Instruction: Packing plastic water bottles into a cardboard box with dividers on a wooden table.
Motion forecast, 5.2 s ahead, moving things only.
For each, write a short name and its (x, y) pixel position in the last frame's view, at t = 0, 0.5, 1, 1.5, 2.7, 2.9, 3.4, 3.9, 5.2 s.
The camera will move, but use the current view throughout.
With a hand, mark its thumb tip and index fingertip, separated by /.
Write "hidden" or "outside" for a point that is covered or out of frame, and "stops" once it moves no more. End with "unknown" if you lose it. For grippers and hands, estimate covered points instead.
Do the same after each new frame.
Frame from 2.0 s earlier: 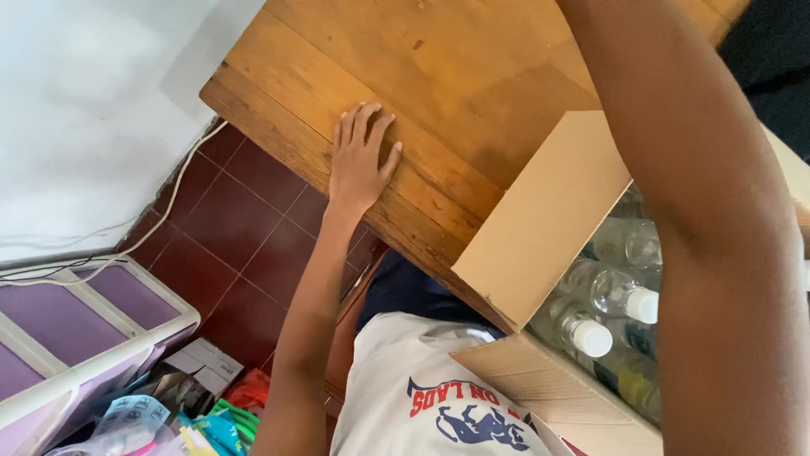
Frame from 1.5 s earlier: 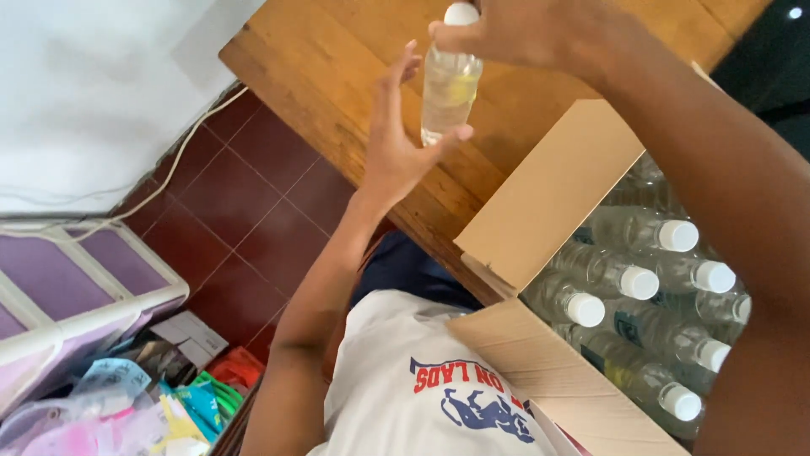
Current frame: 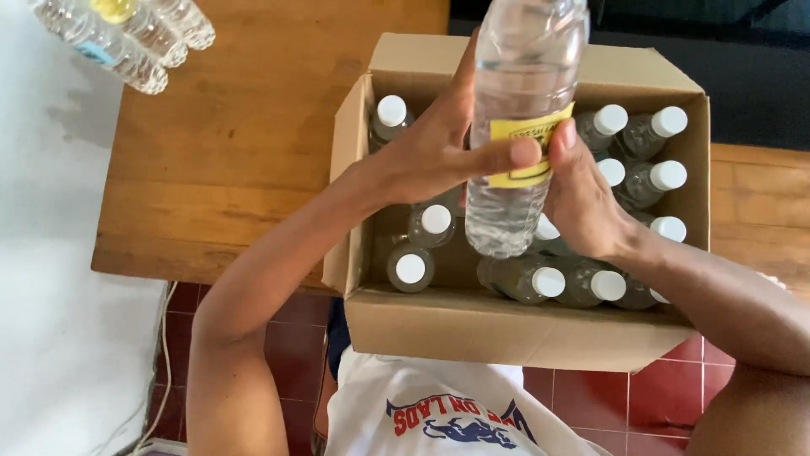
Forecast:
clear water bottle with yellow label: (520, 120) (494, 137) (485, 134) (525, 192) (504, 249) (500, 251) (513, 241) (471, 147) (510, 132)
left hand: (523, 144)/(531, 36) (479, 164)/(542, 107) (478, 163)/(532, 130) (515, 229)/(527, 179) (490, 284)/(469, 240) (488, 272)/(466, 232) (506, 289)/(522, 211) (456, 151)/(456, 81) (478, 142)/(501, 83)
right hand: (561, 129)/(477, 103) (538, 146)/(462, 127) (525, 160)/(489, 145) (581, 180)/(599, 109) (481, 255)/(537, 229) (497, 227)/(543, 234) (499, 278)/(554, 212) (504, 188)/(496, 162) (563, 123)/(522, 127)

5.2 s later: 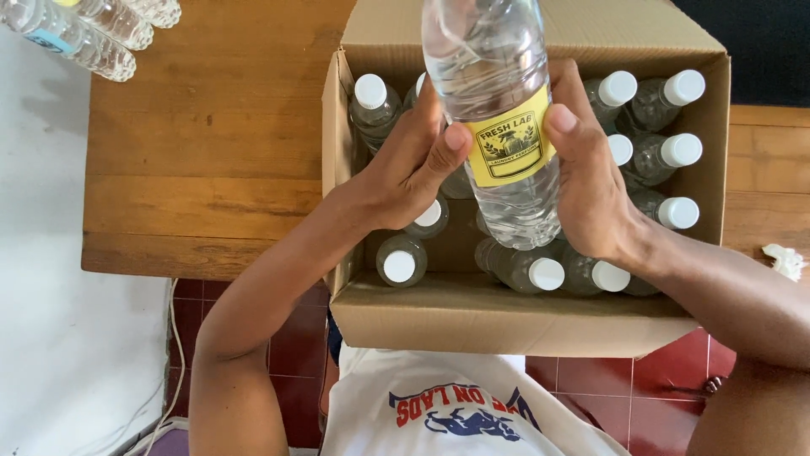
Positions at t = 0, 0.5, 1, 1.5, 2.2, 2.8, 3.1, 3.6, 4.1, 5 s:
clear water bottle with yellow label: (499, 117) (491, 119) (492, 119) (496, 118) (480, 130) (484, 202) (505, 238) (502, 235) (499, 229) (493, 229)
left hand: (460, 133)/(489, 57) (477, 153)/(514, 91) (466, 159)/(499, 85) (463, 156)/(500, 78) (465, 183)/(507, 102) (506, 257)/(517, 157) (516, 272)/(490, 206) (506, 241)/(469, 206) (513, 248)/(474, 203) (495, 238)/(465, 213)
right hand: (559, 107)/(514, 108) (555, 117)/(509, 111) (546, 127)/(509, 108) (553, 123)/(517, 113) (540, 144)/(470, 102) (591, 247)/(549, 162) (494, 251)/(555, 215) (477, 227)/(535, 210) (488, 197)/(540, 212) (473, 212)/(529, 215)

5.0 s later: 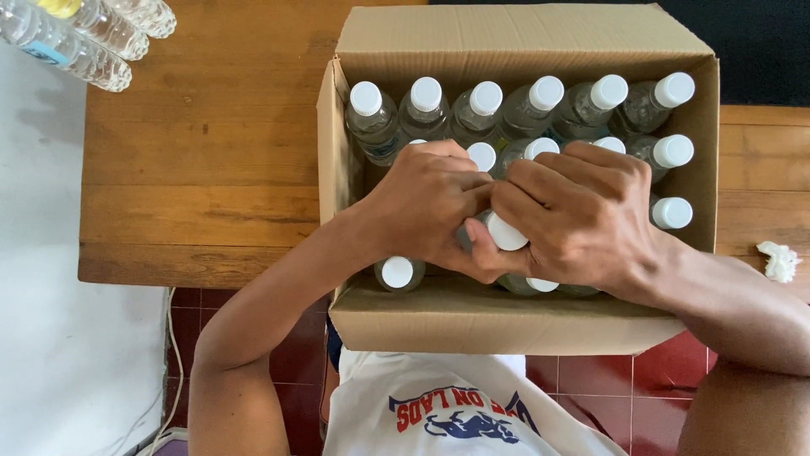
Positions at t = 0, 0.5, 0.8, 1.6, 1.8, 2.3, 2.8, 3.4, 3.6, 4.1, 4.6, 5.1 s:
clear water bottle with yellow label: (491, 231) (502, 230) (502, 232) (501, 223) (498, 219) (491, 209) (486, 207) (487, 207) (488, 208) (482, 210) stops
left hand: (493, 240)/(463, 216) (503, 247)/(508, 194) (495, 228)/(501, 193) (512, 243)/(505, 188) (517, 234)/(491, 189) (494, 235)/(473, 158) (480, 230)/(474, 155) (478, 234)/(476, 159) (475, 234)/(483, 157) (473, 229)/(477, 161) (479, 241)/(479, 170) (488, 239)/(482, 169)
right hand: (471, 215)/(527, 216) (483, 223)/(550, 212) (481, 221)/(546, 216) (466, 235)/(550, 204) (466, 225)/(536, 198) (465, 226)/(522, 190) (464, 214)/(533, 195) (469, 205)/(530, 195) (468, 210)/(532, 196) (464, 221)/(532, 204) (477, 223)/(537, 206) (477, 232)/(531, 196)

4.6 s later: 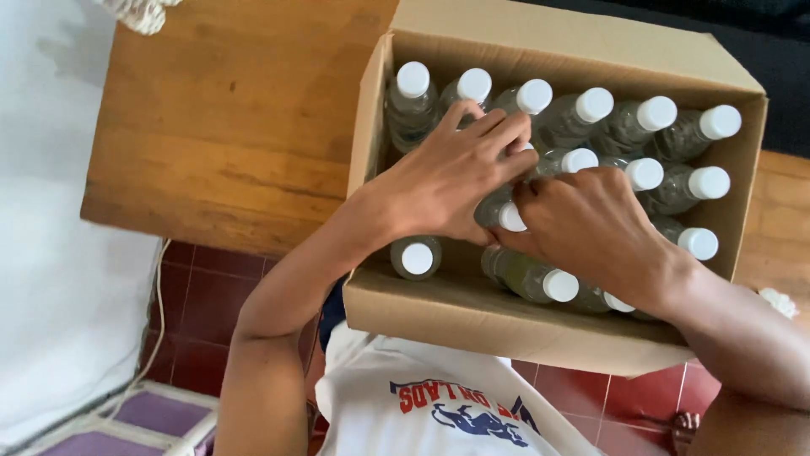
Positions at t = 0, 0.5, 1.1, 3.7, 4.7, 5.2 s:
clear water bottle with yellow label: (500, 212) (501, 207) (506, 205) hidden (577, 244) (577, 244)
clear water bottle with blue label: (130, 13) hidden hidden (117, 96) (586, 360) (611, 231)
left hand: (495, 244)/(510, 173) (505, 242)/(514, 172) (506, 246)/(515, 173) (249, 169)/(239, 160) (529, 262)/(600, 150) (539, 185)/(554, 82)
right hand: (495, 226)/(559, 218) (494, 235)/(555, 208) (502, 235)/(551, 197) (103, 69)/(102, 32) (638, 63)/(646, 100) (600, 190)/(599, 69)

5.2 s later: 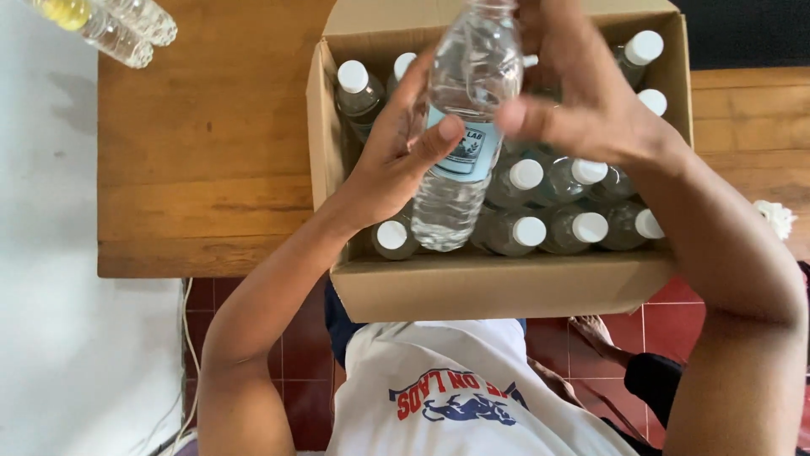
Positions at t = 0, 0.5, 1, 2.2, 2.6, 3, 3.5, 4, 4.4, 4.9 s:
clear water bottle with blue label: (466, 127) (461, 134) (463, 137) (480, 149) (490, 142) (496, 148) stops
left hand: (451, 126)/(459, 39) (441, 128)/(441, 38) (448, 121)/(449, 41) (490, 193)/(471, 69) (487, 177)/(495, 63) (474, 177)/(505, 81) (465, 155)/(498, 72) (455, 144)/(491, 65) (477, 165)/(491, 63) (473, 164)/(492, 65)
right hand: (502, 116)/(485, 15) (496, 163)/(458, 51) (494, 159)/(483, 83) (505, 106)/(503, 89) unknown

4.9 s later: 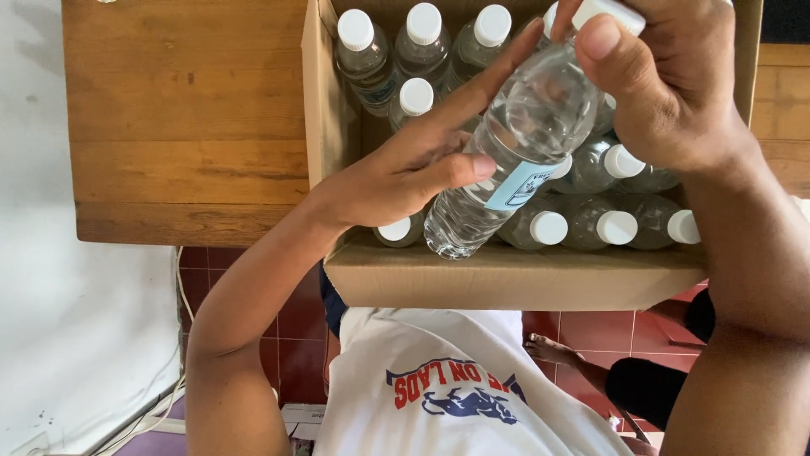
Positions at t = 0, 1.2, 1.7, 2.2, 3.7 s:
clear water bottle with blue label: (519, 142) (529, 150) (512, 181) (518, 198) (468, 225)
left hand: (496, 161)/(530, 33) (485, 147)/(539, 54) (523, 229)/(543, 149) (525, 252)/(541, 160) (350, 196)/(342, 158)
right hand: (597, 25)/(555, 37) (590, 63)/(562, 61) (512, 174)/(529, 119) (512, 172)/(582, 160) (470, 241)/(514, 214)

